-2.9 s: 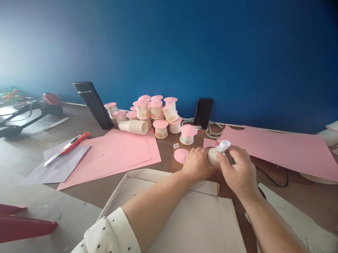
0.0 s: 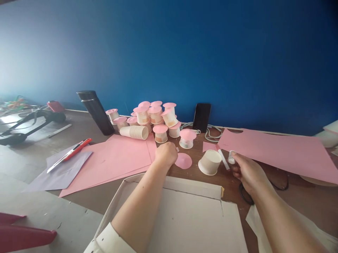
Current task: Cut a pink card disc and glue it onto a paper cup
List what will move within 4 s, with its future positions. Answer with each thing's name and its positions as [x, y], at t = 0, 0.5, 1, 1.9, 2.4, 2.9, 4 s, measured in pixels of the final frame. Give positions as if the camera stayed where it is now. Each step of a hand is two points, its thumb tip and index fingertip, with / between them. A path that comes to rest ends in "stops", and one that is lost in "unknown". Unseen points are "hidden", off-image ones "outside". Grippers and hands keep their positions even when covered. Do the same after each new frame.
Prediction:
pink card disc: [183, 161] [184, 162] [185, 163] [186, 161] [189, 146] [206, 144] [213, 156]
left hand: [175, 152]/[176, 153] [174, 155]/[174, 155] [176, 157]/[176, 156] [176, 156]/[177, 156] [180, 143]/[180, 142] [195, 140]/[193, 136] [203, 151]/[202, 147]

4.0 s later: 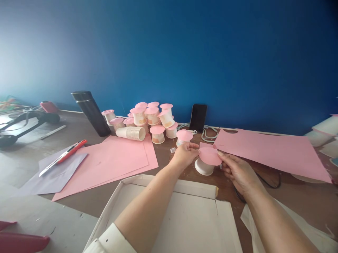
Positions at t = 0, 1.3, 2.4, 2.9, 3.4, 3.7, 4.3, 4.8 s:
left hand: [199, 152]/[199, 148] [204, 153]/[201, 152] [212, 158]/[200, 152] [212, 158]/[200, 152] [209, 152]/[195, 145] [204, 148]/[205, 143] [208, 152]/[209, 152] [207, 152]/[208, 152]
right hand: [217, 151]/[223, 163] [215, 155]/[221, 164] [213, 157]/[216, 164] [212, 159]/[211, 164] [223, 150]/[220, 157] [221, 154]/[214, 146] [215, 155]/[209, 151] [214, 155]/[210, 152]

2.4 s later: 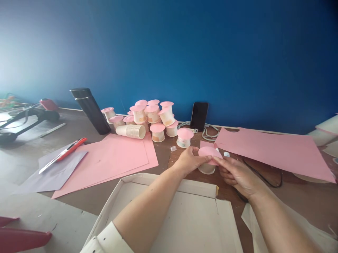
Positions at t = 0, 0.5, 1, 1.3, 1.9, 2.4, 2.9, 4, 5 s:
left hand: [213, 157]/[200, 150] [213, 157]/[201, 151] [210, 150]/[195, 144] [205, 147]/[206, 141] [209, 150]/[210, 151] [208, 150]/[209, 151] [205, 148]/[203, 142] [213, 160]/[207, 150] [207, 152]/[204, 142]
right hand: [214, 155]/[217, 163] [213, 157]/[212, 163] [224, 149]/[221, 156] [223, 152]/[215, 145] [216, 154]/[210, 150] [215, 153]/[210, 150] unknown

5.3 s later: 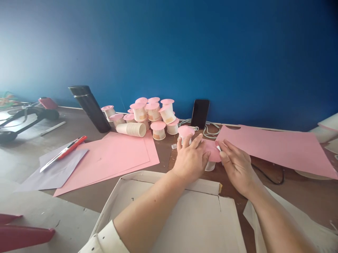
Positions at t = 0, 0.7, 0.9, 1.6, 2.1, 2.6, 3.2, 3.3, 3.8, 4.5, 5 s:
left hand: [209, 152]/[207, 143] [208, 154]/[208, 144] [208, 154]/[207, 144] [209, 151]/[206, 142] [210, 154]/[206, 142] [214, 154]/[206, 140] [212, 154]/[204, 139] [209, 151]/[203, 137] [202, 161]/[204, 143] [203, 163]/[205, 148] [204, 164]/[196, 137]
right hand: [221, 154]/[216, 143] [212, 156]/[214, 145] [211, 157]/[213, 145] [221, 151]/[217, 143] [218, 151]/[217, 144] [216, 151]/[218, 143] [214, 152]/[217, 144] [216, 151]/[221, 143] [206, 167]/[217, 142] [204, 166]/[215, 142] [208, 166]/[225, 138]

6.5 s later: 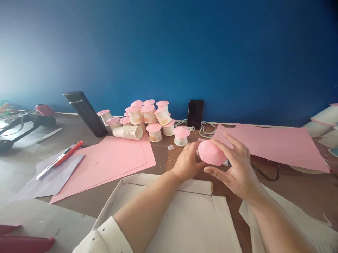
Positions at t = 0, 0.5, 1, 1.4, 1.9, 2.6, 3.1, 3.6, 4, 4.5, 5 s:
small white paper cup: [208, 161] [209, 161] [207, 153] [189, 138] [153, 124] stops
pink card disc: [212, 153] [211, 150] [204, 141] [189, 127] [151, 114] stops
left hand: [212, 162]/[204, 143] [213, 163]/[204, 144] [211, 156]/[199, 141] [193, 141]/[182, 130] [156, 125]/[146, 120] [157, 126]/[147, 120] [156, 126]/[146, 120] [157, 126]/[144, 120] [149, 122]/[140, 118] [217, 172]/[216, 174] [215, 176]/[210, 181]
right hand: [206, 167]/[212, 140] [207, 167]/[220, 135] [208, 164]/[225, 133] [207, 163]/[222, 135] [204, 164]/[214, 139] [203, 165]/[212, 140] [203, 166]/[212, 141] [226, 147]/[230, 137] [250, 148]/[256, 150] [245, 145]/[250, 146] [245, 146]/[250, 146]

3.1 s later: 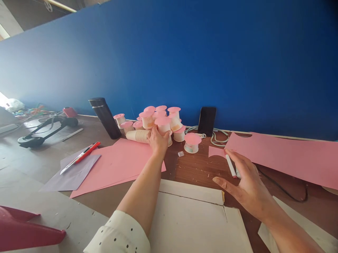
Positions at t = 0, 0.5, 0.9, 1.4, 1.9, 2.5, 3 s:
pink card sheet with cut edge: [292, 157] [292, 157] [292, 157] [294, 158] [293, 158] [295, 156] [333, 140]
left hand: [168, 132]/[158, 125] [169, 132]/[156, 125] [162, 128]/[153, 123] [232, 185]/[230, 187] [229, 189]/[223, 194] stops
right hand: [216, 176]/[226, 150] [242, 159]/[247, 148] [270, 162]/[277, 164] [264, 158]/[270, 159] [263, 158]/[270, 159] [268, 160]/[276, 157] outside

